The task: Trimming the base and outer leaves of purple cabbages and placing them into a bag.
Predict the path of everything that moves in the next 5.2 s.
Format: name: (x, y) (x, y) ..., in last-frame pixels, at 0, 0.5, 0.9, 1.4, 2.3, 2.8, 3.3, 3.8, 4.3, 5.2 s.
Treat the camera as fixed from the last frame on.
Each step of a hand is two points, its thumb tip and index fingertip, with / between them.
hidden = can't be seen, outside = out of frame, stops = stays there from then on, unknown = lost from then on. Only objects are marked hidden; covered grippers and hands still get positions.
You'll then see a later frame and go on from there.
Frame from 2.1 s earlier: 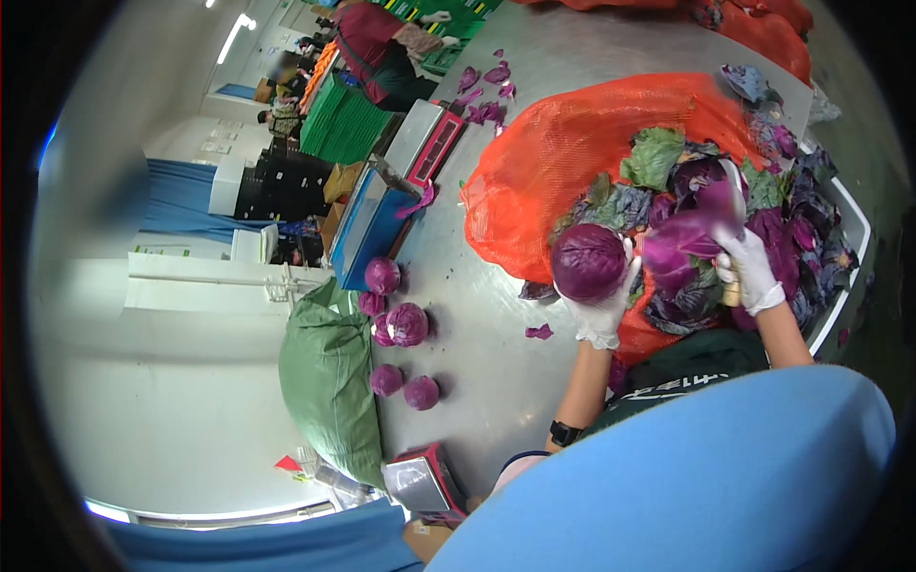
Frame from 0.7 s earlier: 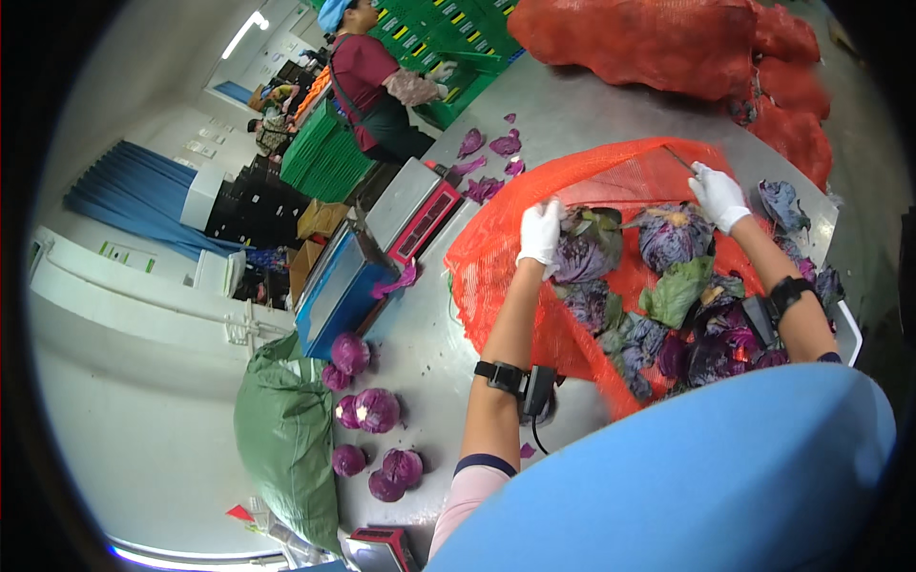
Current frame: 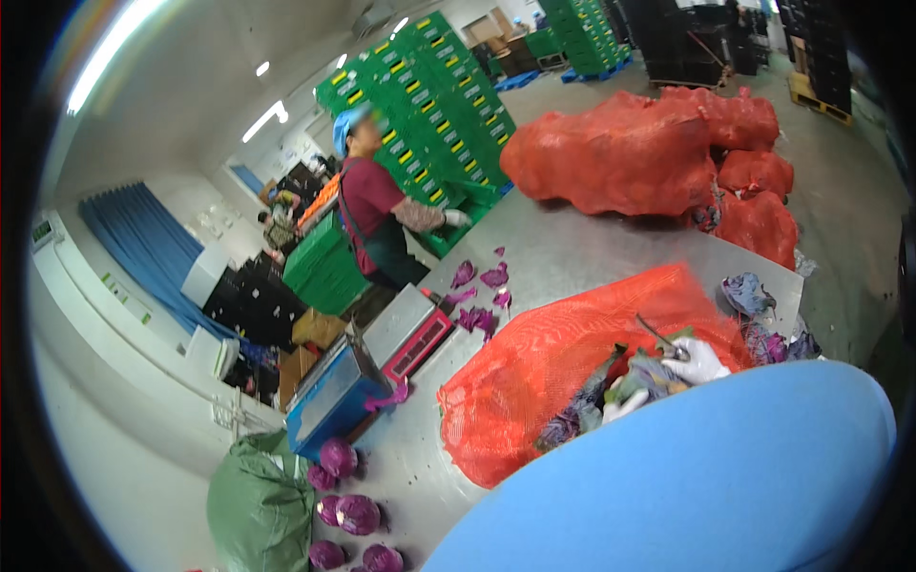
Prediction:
curved knife: (658, 336) (677, 362) (691, 383) (683, 469) hidden hidden hidden hidden hidden (641, 490)
large purple cabbage: (647, 380) (655, 415) (655, 442) (648, 452) (657, 437) (645, 471) (625, 490) (632, 479) (626, 480) (619, 507)
cabbage base with outer leaves: hidden hidden hidden hidden hidden hidden (735, 389) (767, 391) stops
left hand: (640, 392)/(634, 375) (665, 447)/(649, 415) (664, 464)/(632, 428) (665, 467)/(629, 438) (675, 449)/(631, 423) (659, 481)/(619, 457) (647, 499)/(590, 480) (654, 493)/(598, 461) (647, 493)/(595, 461) (626, 539)/(581, 507)
right hand: (663, 365)/(671, 357) (635, 467)/(634, 449) (693, 404)/(700, 386) (684, 478)/(692, 471) (696, 450)/(696, 444) (701, 449)/(699, 446) (771, 399)/(778, 390) (661, 464)/(664, 448) (640, 469)/(642, 444) (637, 508)/(638, 463)

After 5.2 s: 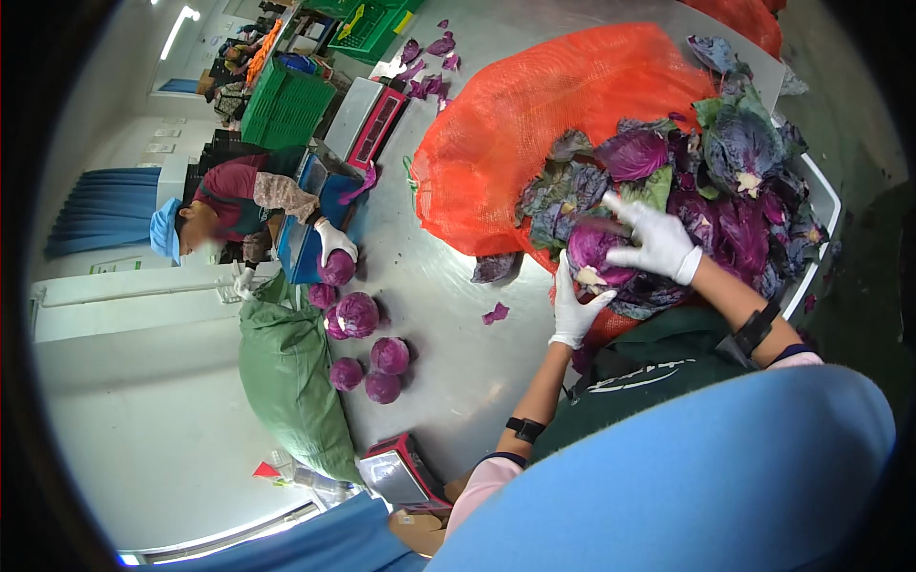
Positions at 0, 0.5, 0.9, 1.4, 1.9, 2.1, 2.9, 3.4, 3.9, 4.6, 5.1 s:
curved knife: (618, 229) (681, 189) (645, 189) (647, 183) (631, 207) (628, 211) hidden hidden (618, 212) hidden hidden
large purple cabbage: (600, 252) (598, 238) (623, 214) (621, 224) (625, 226) (627, 229) (597, 252) (611, 224) (620, 222) (635, 207) (602, 258)
left hand: (612, 294)/(562, 253) (598, 275)/(560, 238) (639, 258)/(615, 223) (636, 258)/(590, 234) (646, 251)/(596, 193) (647, 256)/(600, 199) (623, 278)/(554, 245) (635, 244)/(578, 202) (643, 248)/(597, 203) (660, 231)/(608, 196) (617, 296)/(565, 248)
right hand: (617, 251)/(612, 197) (693, 212)/(687, 205) (641, 197)/(635, 184) (645, 208)/(646, 203) (635, 219)/(646, 193) (634, 219)/(649, 194) (680, 137)/(702, 107) (641, 228)/(647, 195) (635, 226)/(637, 192) (642, 178)/(652, 186) (670, 156)/(680, 176)

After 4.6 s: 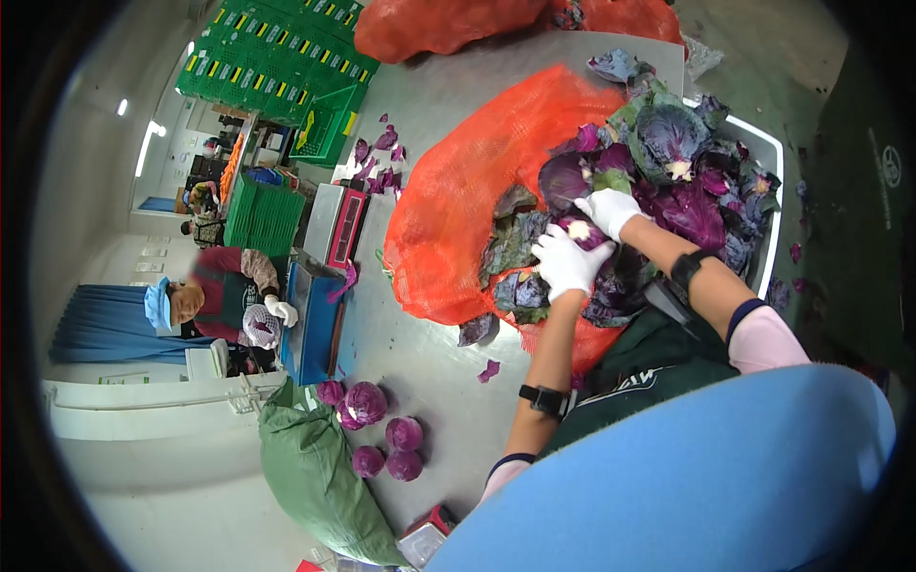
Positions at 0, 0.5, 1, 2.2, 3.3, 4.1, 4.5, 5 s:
curved knife: hidden hidden (570, 270) (573, 271) (570, 277) (624, 258) (629, 261) hidden
large purple cabbage: (581, 235) (567, 290) (558, 294) (563, 299) (584, 305) (520, 337) (484, 361) (392, 399)
left hand: (611, 247)/(554, 233) (591, 320)/(531, 292) (583, 320)/(528, 299) (561, 298)/(535, 300) (602, 316)/(550, 292) (511, 348)/(535, 313) (481, 372)/(475, 348) (518, 246)/(535, 243)
right hand: (580, 207)/(594, 210) (601, 177)/(618, 190) (582, 304)/(575, 258) (584, 296)/(580, 280) (602, 280)/(601, 271) (618, 264)/(617, 255) (628, 272)/(628, 267) (614, 263)/(618, 262)

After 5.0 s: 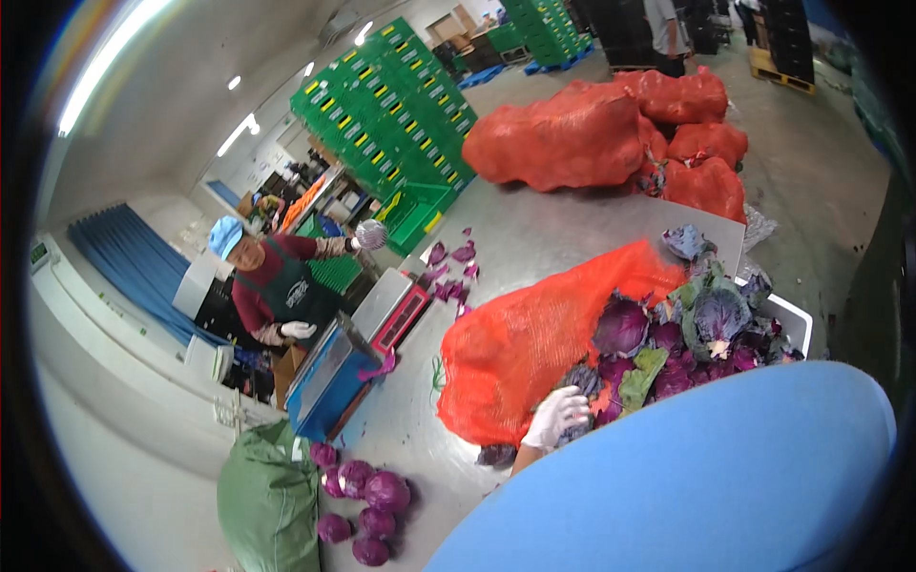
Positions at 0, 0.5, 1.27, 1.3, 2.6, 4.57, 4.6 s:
curved knife: hidden hidden (538, 279) (570, 279) hidden (623, 369) (624, 368)
leafy purple cabbage: hidden (577, 380) (554, 353) (571, 351) hidden (623, 408) (623, 406)
left hand: (560, 390)/(574, 390) (449, 369)/(453, 372) (538, 313)/(543, 309) (553, 313)/(555, 310) (620, 413)/(591, 396) (651, 458)/(649, 413) (654, 456)/(654, 409)
right hand: (639, 422)/(642, 422) (744, 339)/(744, 337) (565, 294)/(574, 287) (571, 295)/(579, 295) (652, 413)/(658, 398) (630, 405)/(641, 377) (632, 401)/(642, 376)

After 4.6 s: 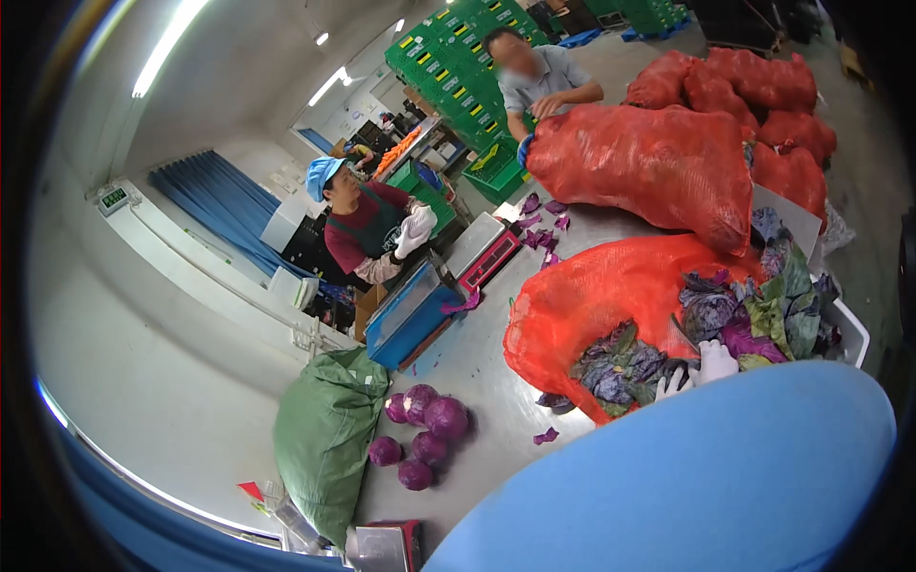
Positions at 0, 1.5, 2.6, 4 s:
curved knife: (686, 337) (662, 431) hidden (633, 440)
leafy purple cabbage: (680, 379) (636, 429) (607, 425) (613, 446)
left hand: (696, 433)/(706, 384) (646, 443)/(611, 408) (597, 421)/(584, 414) (629, 454)/(582, 435)
right hand: (688, 372)/(702, 349) (672, 441)/(675, 432) (798, 362)/(805, 352) (652, 448)/(653, 439)

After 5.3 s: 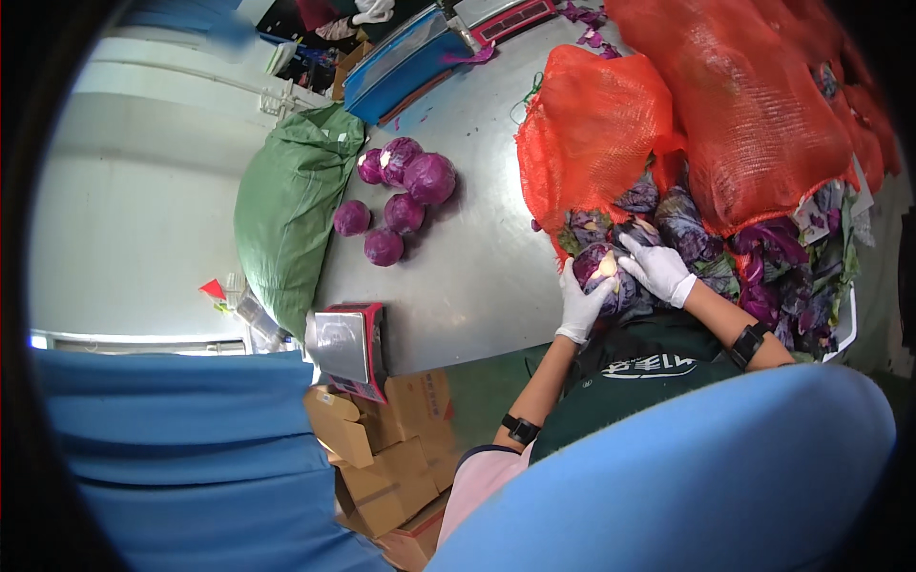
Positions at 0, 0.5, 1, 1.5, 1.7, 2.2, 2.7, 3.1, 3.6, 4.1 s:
curved knife: (618, 250) (594, 262) (600, 252) (567, 287) (554, 301) (585, 278) (615, 255) (607, 245) (598, 233) (581, 235)
leafy purple cabbage: (604, 276) (600, 277) (596, 287) (594, 293) (581, 307) (578, 301) (600, 273) (601, 272) (554, 310) (560, 283)
left hand: (612, 280)/(570, 258) (620, 287)/(569, 260) (612, 311)/(563, 271) (599, 315)/(559, 282) (595, 310)/(570, 288) (571, 300)/(555, 287) (625, 286)/(574, 258) (624, 288)/(574, 258) (557, 313)/(527, 294) (552, 298)/(536, 265)
right hand: (623, 256)/(620, 226) (615, 269)/(609, 244) (599, 262)/(608, 253) (598, 253)/(590, 240) (590, 299)/(589, 292) (608, 235)/(615, 204) (614, 279)/(608, 253) (615, 255)/(612, 246) (612, 252)/(607, 231) (600, 269)/(603, 267)

